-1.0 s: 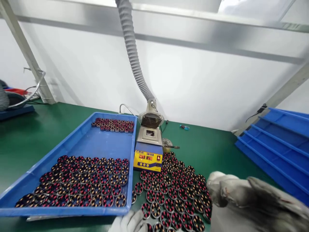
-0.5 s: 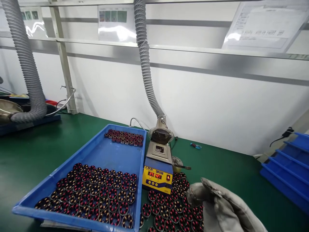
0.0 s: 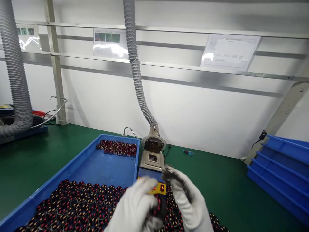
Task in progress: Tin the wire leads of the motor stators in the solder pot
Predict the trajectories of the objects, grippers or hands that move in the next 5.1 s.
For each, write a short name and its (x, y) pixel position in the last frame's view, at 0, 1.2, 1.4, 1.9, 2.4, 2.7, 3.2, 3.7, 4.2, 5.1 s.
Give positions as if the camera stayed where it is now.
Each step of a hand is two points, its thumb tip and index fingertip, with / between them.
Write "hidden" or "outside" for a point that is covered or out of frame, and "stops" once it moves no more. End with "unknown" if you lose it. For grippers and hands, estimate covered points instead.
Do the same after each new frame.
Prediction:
motor stator with red and copper windings: hidden (157, 180) (152, 183) (152, 188) (151, 185) (147, 180) (144, 175) (143, 173) (142, 176) (144, 178)
right hand: (171, 182)/(165, 172) (150, 179)/(153, 164) (151, 188)/(156, 170) (169, 175)/(164, 177) (164, 175)/(165, 180) (160, 172)/(162, 167) (150, 174)/(152, 166) (147, 172)/(148, 165) (145, 174)/(144, 168) (151, 173)/(147, 168)

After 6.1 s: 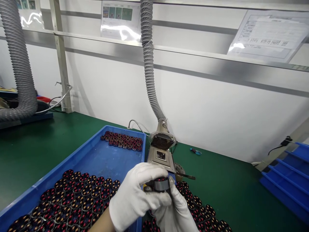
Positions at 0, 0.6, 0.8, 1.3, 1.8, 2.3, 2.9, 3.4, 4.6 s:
motor stator with red and copper windings: (161, 184) (158, 183) (157, 185) (158, 184) (161, 187) (163, 186) (165, 191) (162, 181) (157, 189)
left hand: (166, 196)/(172, 179) (157, 180)/(162, 174) (153, 177)/(158, 178) (150, 175)/(156, 177) (165, 197)/(169, 180) (153, 188)/(159, 185) (153, 190)/(157, 178) (147, 175)/(151, 169) (156, 175)/(157, 166)
right hand: (170, 179)/(161, 172) (164, 181)/(156, 172) (159, 181)/(158, 173) (165, 185)/(159, 173) (169, 180)/(160, 173) (169, 182)/(159, 172) (174, 191)/(163, 175) (158, 186)/(170, 177) (156, 191)/(161, 198)

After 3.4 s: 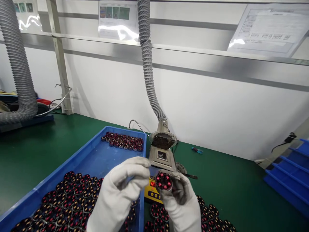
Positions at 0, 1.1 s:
motor stator with red and copper windings: (164, 182) (159, 191)
left hand: (148, 177)/(151, 170) (157, 176)/(157, 167)
right hand: (159, 187)/(171, 178) (158, 192)/(162, 199)

